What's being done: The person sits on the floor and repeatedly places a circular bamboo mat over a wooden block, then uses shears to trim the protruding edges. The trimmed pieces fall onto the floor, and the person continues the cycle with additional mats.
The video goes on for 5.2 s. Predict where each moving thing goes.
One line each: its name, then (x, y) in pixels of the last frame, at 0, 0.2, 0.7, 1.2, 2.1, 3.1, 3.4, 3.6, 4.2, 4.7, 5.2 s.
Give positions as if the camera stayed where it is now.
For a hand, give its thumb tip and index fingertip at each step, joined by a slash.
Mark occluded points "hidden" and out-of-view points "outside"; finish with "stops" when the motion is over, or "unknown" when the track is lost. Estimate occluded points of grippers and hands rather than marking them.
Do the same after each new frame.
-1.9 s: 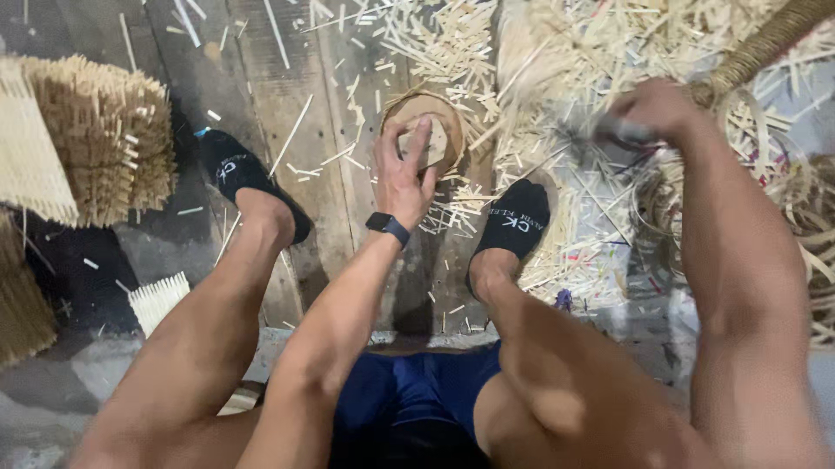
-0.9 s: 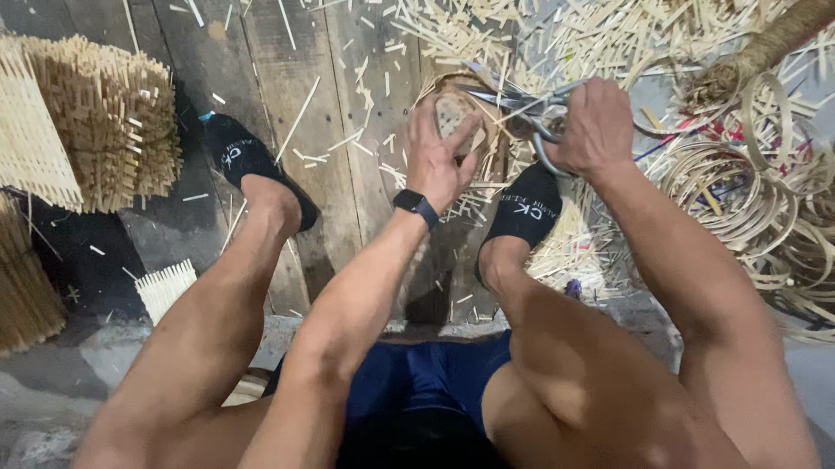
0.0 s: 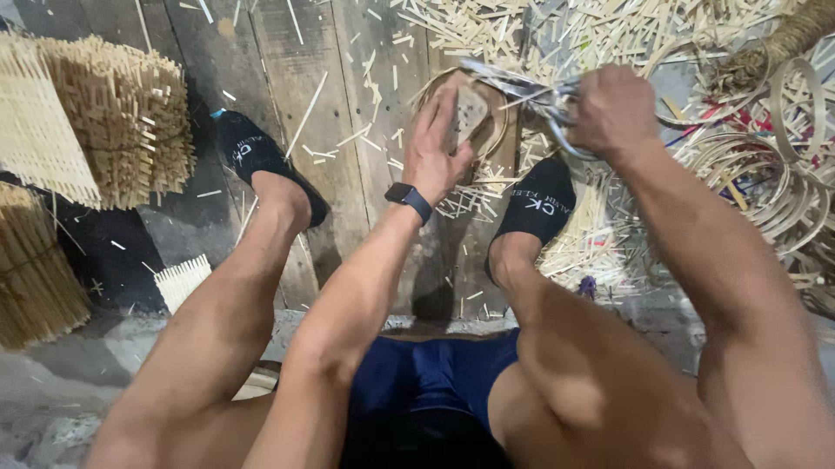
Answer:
large metal shears: (538, 98) (545, 94) (526, 94) (537, 96) (535, 100) (596, 63) stops
round wooden mold with block handle: (466, 112) (467, 113) (458, 111) (455, 111) (461, 112) (464, 127) (477, 146) (479, 148) (471, 133) (470, 140) (485, 140)
round rimmed woven bamboo mat: (463, 112) (464, 113) (457, 109) (453, 108) (458, 109) (465, 122) (479, 135) (481, 138) (472, 133) (470, 139) (478, 123)
left hand: (466, 145)/(450, 83) (460, 147)/(464, 82) (484, 140)/(479, 89) (479, 144)/(451, 79) (469, 146)/(452, 90) (448, 83)/(441, 77) (477, 99)/(473, 93) (473, 98)/(469, 95) (439, 148)/(446, 146) (444, 160)/(445, 147) (461, 127)/(463, 115)
right hand: (570, 114)/(596, 93) (566, 114)/(605, 87) (561, 116)/(588, 88) (572, 109)/(593, 91) (569, 120)/(590, 106) (564, 113)/(601, 80) (510, 127)/(514, 120) (512, 123)/(516, 122) (508, 136)/(512, 140) (503, 156)/(509, 145) (469, 170)/(504, 130)

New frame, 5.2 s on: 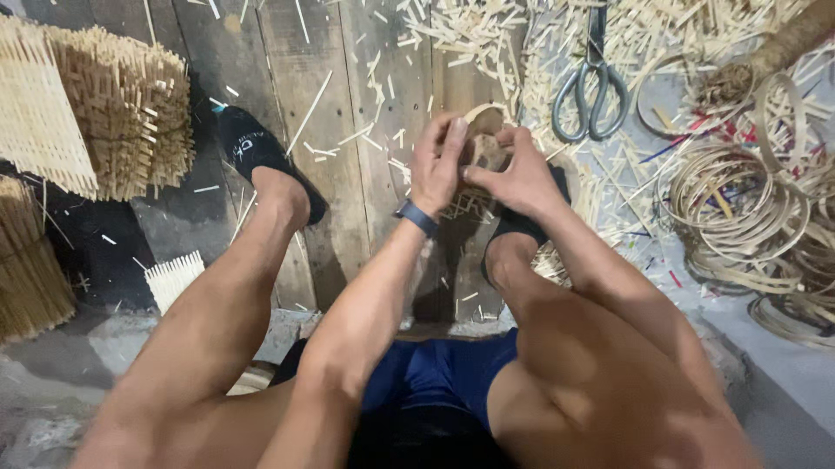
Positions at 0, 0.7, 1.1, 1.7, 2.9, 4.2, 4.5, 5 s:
round wooden mold with block handle: (484, 143) (519, 138) (501, 134) (453, 119) (449, 130) hidden hidden hidden
round rimmed woven bamboo mat: (478, 128) (416, 126) hidden hidden hidden hidden hidden hidden
woven bamboo mat: hidden hidden hidden hidden (326, 51) (450, 147) stops
woven bamboo mat: hidden hidden hidden hidden (300, 48) (324, 80) stops
thin bamboo hoop: hidden hidden hidden hidden hidden hidden (605, 145) (527, 266)
left hand: (462, 130)/(463, 119) (403, 62)/(403, 68) (435, 65)/(425, 62) (185, 50)/(101, 16) (350, 107)/(356, 87) (380, 125)/(345, 100) (560, 167)/(572, 134) (480, 95)/(512, 158)
right hand: (468, 172)/(502, 136) (544, 147)/(525, 133) (527, 141)/(508, 122) (485, 128)/(477, 136) (528, 117)/(509, 127) (673, 128)/(682, 125) (642, 122)/(646, 122) (515, 199)/(525, 180)

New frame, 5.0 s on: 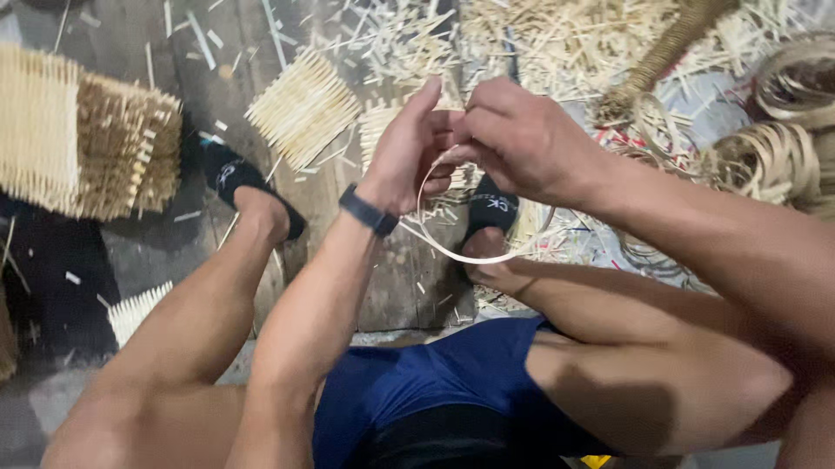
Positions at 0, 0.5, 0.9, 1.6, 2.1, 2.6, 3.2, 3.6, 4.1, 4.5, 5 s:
woven bamboo mat: (398, 143) (398, 143) (398, 143) (398, 143) (398, 143) (398, 143) (398, 143) (416, 140) (414, 145) (413, 147) (398, 150)
thin bamboo hoop: (480, 208) (441, 154) (425, 148) (415, 152) (406, 153) (409, 153) (411, 155) (420, 158) (421, 163) (417, 167) (402, 161)
left hand: (430, 86)/(458, 132) (381, 82)/(411, 116) (386, 93)/(384, 111) (380, 146)/(374, 140) (369, 154)/(360, 147) (374, 153)/(365, 144) (375, 155)/(366, 149) (413, 121)/(411, 116) (411, 117)/(407, 123) (410, 113)/(407, 126) (382, 134)/(381, 143)
right hand: (463, 148)/(467, 130) (442, 95)/(446, 89) (459, 83)/(469, 118) (453, 142)/(459, 135) (442, 147)/(448, 139) (441, 143)/(447, 136) (443, 138)/(449, 138) (410, 194)/(412, 212) (441, 133)/(448, 145) (438, 128)/(447, 140) (400, 109)/(411, 109)

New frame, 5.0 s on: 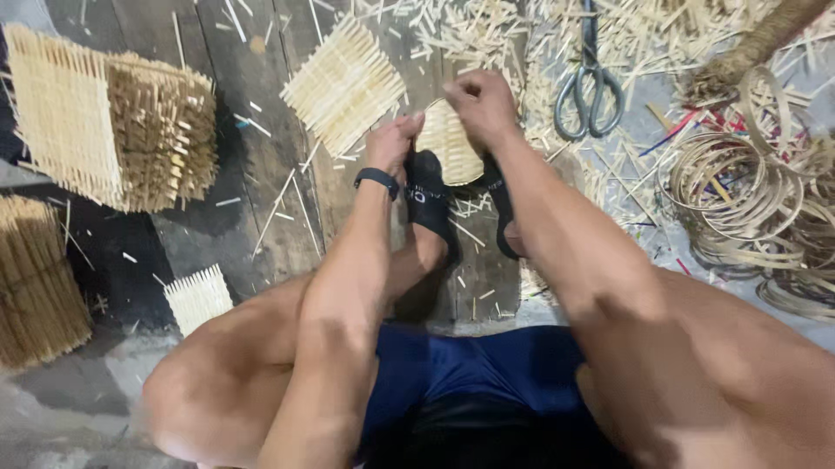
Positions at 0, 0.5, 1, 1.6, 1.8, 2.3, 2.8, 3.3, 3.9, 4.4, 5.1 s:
large metal shears: (588, 73) (588, 73) (593, 82) (580, 113) (550, 124) (551, 114) (552, 107) (551, 109) (533, 109) (526, 107) (538, 103)
round wooden mold with block handle: hidden (488, 111) (475, 131) (469, 123) (466, 122) (474, 123) (473, 125) stops
woven bamboo mat: (449, 141) (494, 110) (483, 125) (472, 119) stops
thin bamboo hoop: (449, 141) (488, 105) (478, 128) (468, 120) stops
left hand: (426, 110)/(425, 118) (479, 149)/(483, 141) (493, 165)/(489, 107) (461, 153)/(471, 101) (457, 151)/(479, 103) (500, 143)/(479, 97) (489, 151)/(483, 102) (490, 150)/(471, 98) (490, 147)/(475, 94) (474, 154)/(474, 101) (485, 152)/(475, 105)
right hand: (449, 81)/(462, 80) (657, 116)/(672, 106) (575, 127)/(586, 109) (536, 151)/(542, 167) (527, 162)/(545, 183) (568, 136)/(586, 120) (577, 127)/(594, 118) (570, 129)/(590, 114) (551, 135)/(579, 115) (558, 125)/(580, 112) (554, 129)/(584, 108)

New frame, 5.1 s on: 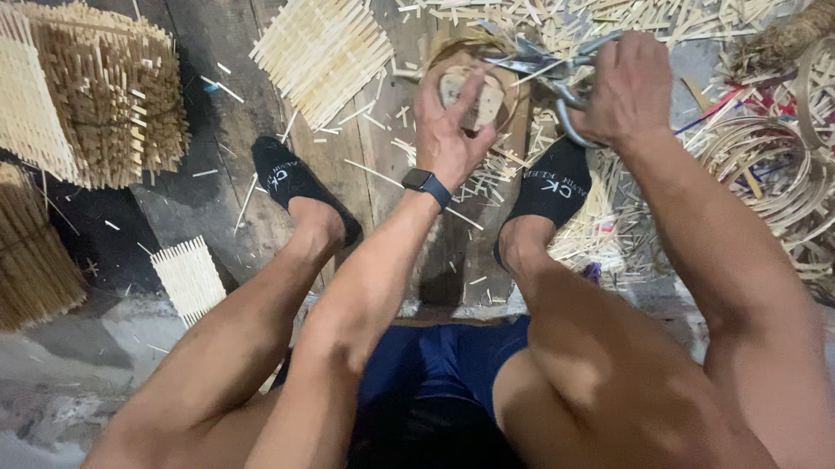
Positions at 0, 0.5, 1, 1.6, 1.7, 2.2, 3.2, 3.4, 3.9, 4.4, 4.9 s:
large metal shears: (555, 72) (549, 77) (559, 81) (621, 53) (638, 50) (634, 35) stops
round wooden mold with block handle: (471, 92) (475, 94) (471, 92) (473, 104) (475, 107) (491, 130) (489, 114) (502, 109) (536, 115) (489, 105) (460, 97)
woven bamboo mat: (472, 89) (475, 92) (471, 92) (475, 103) (476, 105) (493, 120) (478, 93) (490, 93) (416, 58) hidden hidden
woven bamboo mat: (322, 53) (322, 53) (322, 53) (322, 53) (322, 53) (322, 53) (322, 53) (322, 53) (322, 53) (322, 53) (312, 28)
thin bamboo hoop: (472, 87) (475, 92) (471, 90) (475, 102) (476, 105) (493, 119) (478, 93) (490, 93) (416, 58) hidden hidden
left hand: (488, 126)/(479, 70) (484, 135)/(494, 85) (473, 131)/(470, 63) (468, 97)/(457, 53) (459, 71)/(444, 51) (483, 86)/(482, 73) (459, 106)/(456, 91) (483, 90)/(478, 88) (375, 10)/(370, 6) (469, 77)/(469, 80) (341, 87)/(315, 36)
right hand: (573, 98)/(613, 73) (582, 88)/(611, 72) (595, 102)/(613, 81) (619, 84)/(652, 62) (619, 92)/(672, 54) (525, 104)/(531, 104) (511, 122)/(519, 111) (493, 129)/(513, 102) (560, 114)/(556, 106) (549, 85)/(512, 78) (496, 112)/(488, 110)

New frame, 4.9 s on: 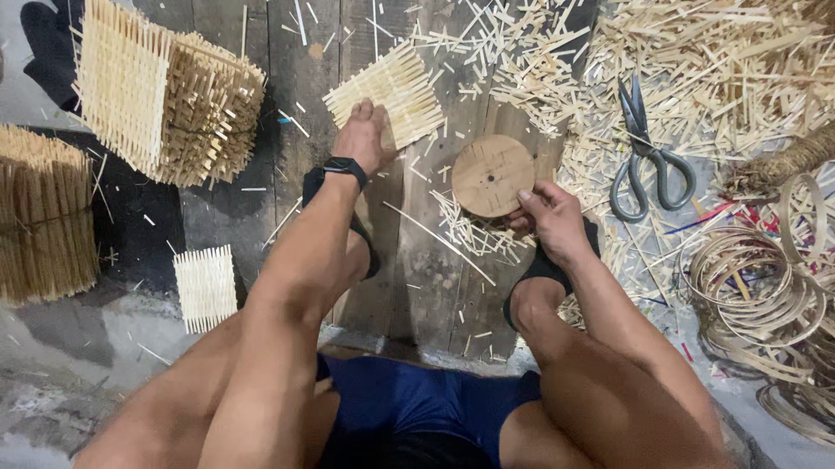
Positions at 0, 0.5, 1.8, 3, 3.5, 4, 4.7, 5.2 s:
woven bamboo mat: (386, 102) (506, 183) (495, 175) stops
thin bamboo hoop: hidden hidden hidden (592, 262) (544, 280) (507, 189) (499, 167) (496, 172)
left hand: (390, 149)/(379, 105) (482, 235)/(493, 214) (458, 225)/(457, 230) (575, 201)/(597, 195) (497, 134)/(523, 198) (439, 122)/(463, 139) (452, 146)/(451, 143) (456, 162)/(452, 152)
right hand: (523, 194)/(515, 191) (533, 188)/(535, 176) outside (630, 221)/(628, 201) (511, 195)/(517, 200) (596, 148)/(562, 169) (543, 170)/(551, 163) (542, 171)/(550, 161)

